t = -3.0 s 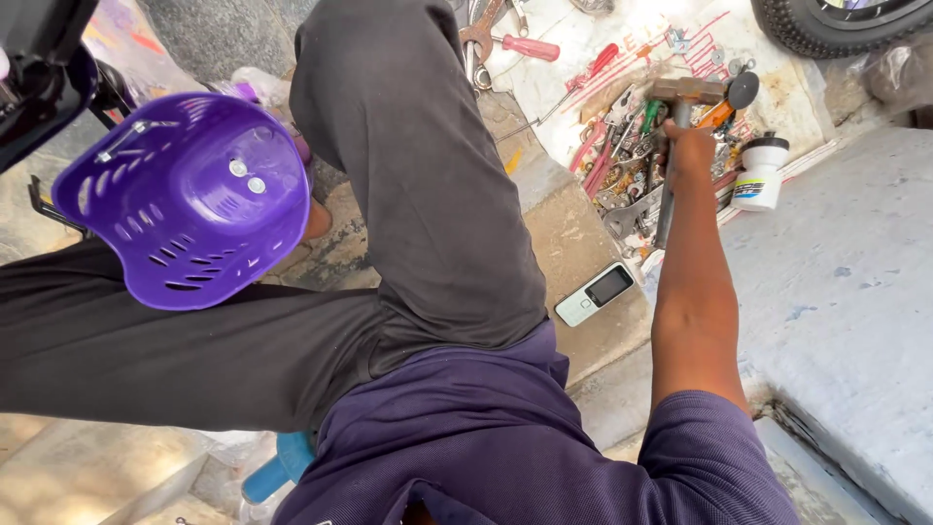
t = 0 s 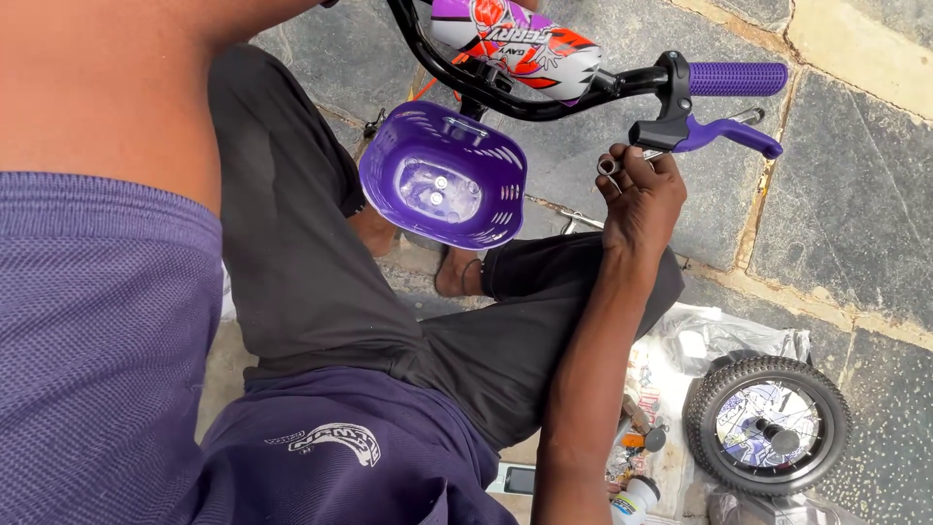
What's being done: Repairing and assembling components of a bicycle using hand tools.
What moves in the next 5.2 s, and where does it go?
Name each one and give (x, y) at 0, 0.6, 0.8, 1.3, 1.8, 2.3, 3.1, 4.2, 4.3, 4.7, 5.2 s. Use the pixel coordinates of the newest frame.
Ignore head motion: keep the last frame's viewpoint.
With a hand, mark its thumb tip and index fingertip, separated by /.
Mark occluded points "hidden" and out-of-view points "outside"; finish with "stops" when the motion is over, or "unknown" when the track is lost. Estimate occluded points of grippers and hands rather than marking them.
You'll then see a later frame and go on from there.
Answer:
long ring spanner: (682, 141) (690, 143) (689, 145) (639, 172) (700, 184) (663, 46) outside outside (568, 12) (610, 14) (619, 68)
purple child's bicycle with basket: hidden hidden hidden hidden (513, 71) (516, 44) (500, 68) stops
right hand: (636, 146)/(632, 147) (638, 146)/(634, 144) (634, 149)/(631, 147) (648, 160)/(644, 152) (742, 181)/(714, 176) (714, 26)/(691, 33) outside outside outside outside (629, 39)/(613, 40)

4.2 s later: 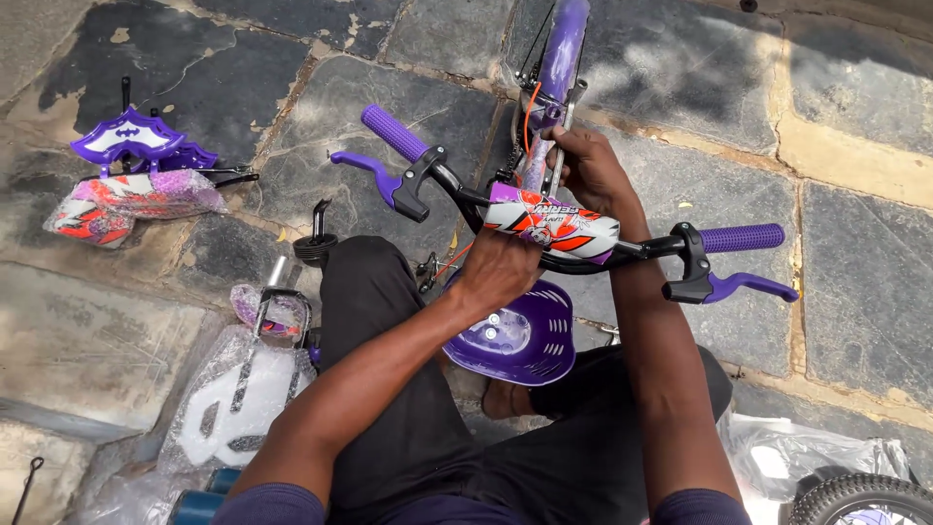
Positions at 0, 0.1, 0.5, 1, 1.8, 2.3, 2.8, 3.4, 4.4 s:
long ring spanner: (563, 143) (580, 168) (611, 164) (627, 199) (646, 226) (585, 155) (650, 213) (592, 146) (656, 202)
left hand: (537, 264)/(532, 242) (535, 262)/(529, 248) (547, 263)/(545, 232) (550, 262)/(532, 250) (563, 279)/(541, 245) (581, 281)/(547, 245) (581, 284)/(549, 242) (585, 276)/(558, 232) (579, 272)/(561, 214)
right hand: (565, 129)/(554, 138) (591, 146)/(578, 155) (621, 150)/(607, 150) (630, 179)/(617, 180) (657, 206)/(641, 204) (585, 132)/(574, 136) (667, 200)/(651, 199) (595, 120)/(585, 120) (659, 187)/(654, 172)

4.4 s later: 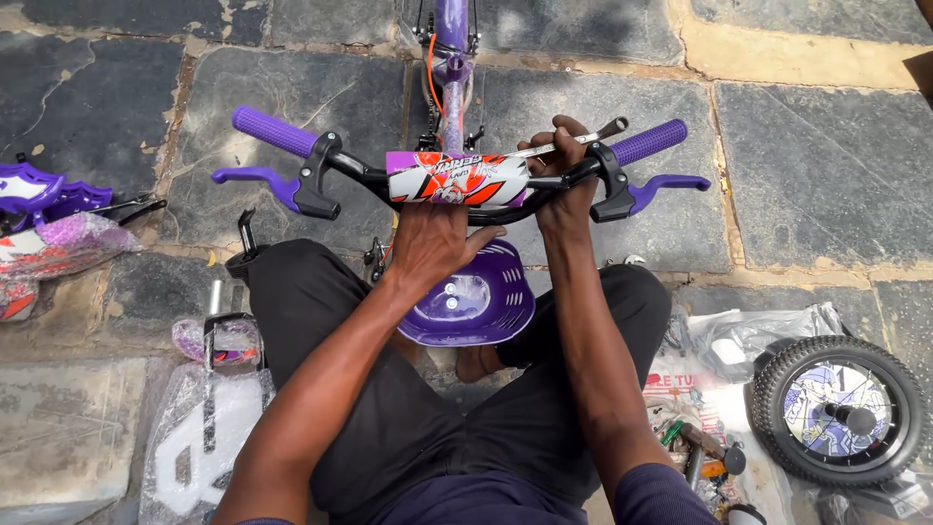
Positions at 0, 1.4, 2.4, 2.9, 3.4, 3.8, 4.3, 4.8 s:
long ring spanner: (561, 143) (552, 131) (487, 130) (527, 112) (545, 131) (459, 85) (473, 94) (530, 107)
left hand: (503, 235)/(469, 182) (507, 234)/(470, 197) (513, 225)/(474, 192) (511, 233)/(467, 211) (507, 235)/(468, 201) (510, 223)/(465, 204) (503, 210)/(467, 179) (510, 222)/(469, 203)
right hand: (559, 127)/(551, 113) (562, 115)/(555, 106) (478, 133)/(498, 109) (503, 136)/(530, 121) (523, 125)/(534, 112) (448, 88)/(449, 76) (473, 130)/(470, 88) (505, 137)/(532, 117)

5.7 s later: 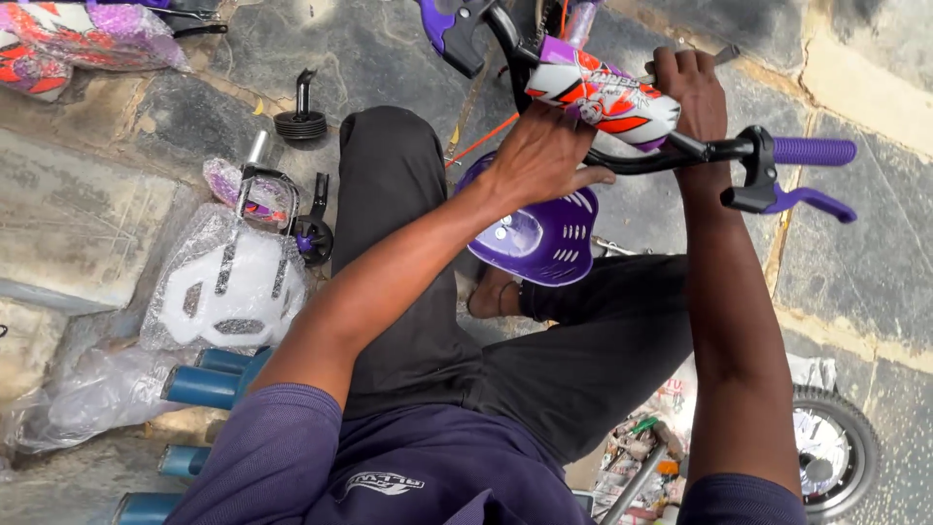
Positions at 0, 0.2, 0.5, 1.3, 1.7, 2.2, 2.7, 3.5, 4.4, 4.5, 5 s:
long ring spanner: (674, 73) (646, 60) (662, 64) (686, 97) (618, 46) (654, 58) (647, 60) hidden hidden hidden (500, 43)
purple child's bicycle with basket: (579, 88) (570, 91) (567, 103) (573, 101) (572, 102) (573, 108) (567, 105) (573, 103) (567, 126) (599, 135) (599, 135)
left hand: (614, 176)/(582, 118) (610, 170)/(574, 124) (606, 175)/(569, 136) (604, 184)/(569, 134) (611, 174)/(576, 126) (611, 158)/(563, 144) (611, 164)/(563, 140) (611, 177)/(574, 125) (556, 195)/(558, 144) (530, 176)/(526, 138) (380, 61)/(369, 60)
right hand: (648, 78)/(664, 71) (635, 59)/(649, 50) (624, 78)/(657, 60) (670, 114)/(685, 94) (635, 29)/(627, 10) (658, 32)/(654, 26) (636, 69)/(660, 55) (656, 117)/(672, 88) (643, 178)/(655, 171) (667, 181)/(683, 178) (634, 214)/(646, 226)

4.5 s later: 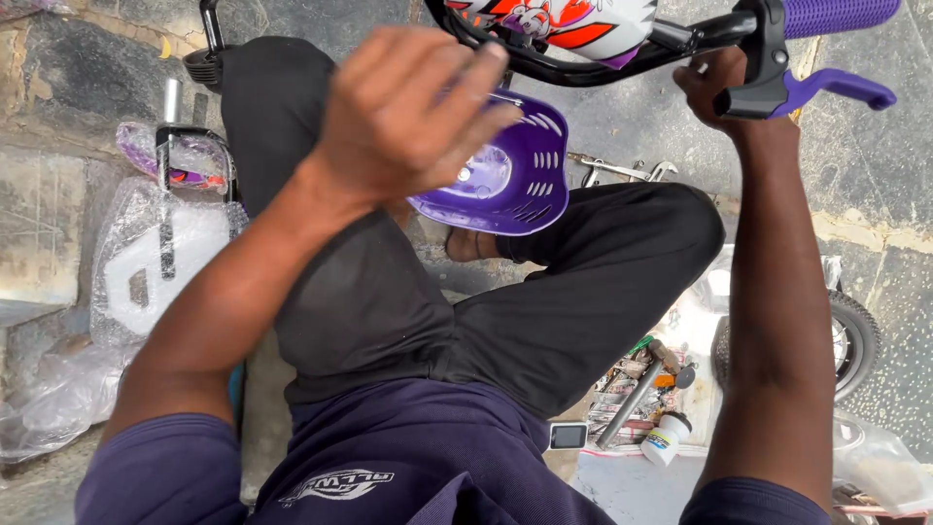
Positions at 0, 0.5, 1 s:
left hand: (493, 108)/(479, 53) outside (453, 28)/(481, 7)
right hand: (676, 76)/(695, 70) (635, 118)/(649, 130) (657, 143)/(659, 156)

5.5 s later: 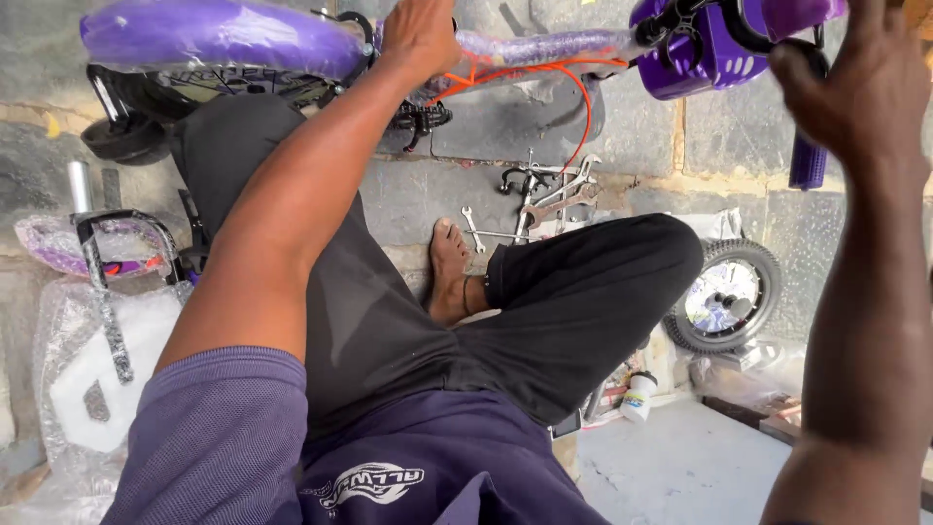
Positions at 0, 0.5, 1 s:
right hand: (786, 57)/outside (793, 50)/(802, 45) (787, 55)/(781, 62)

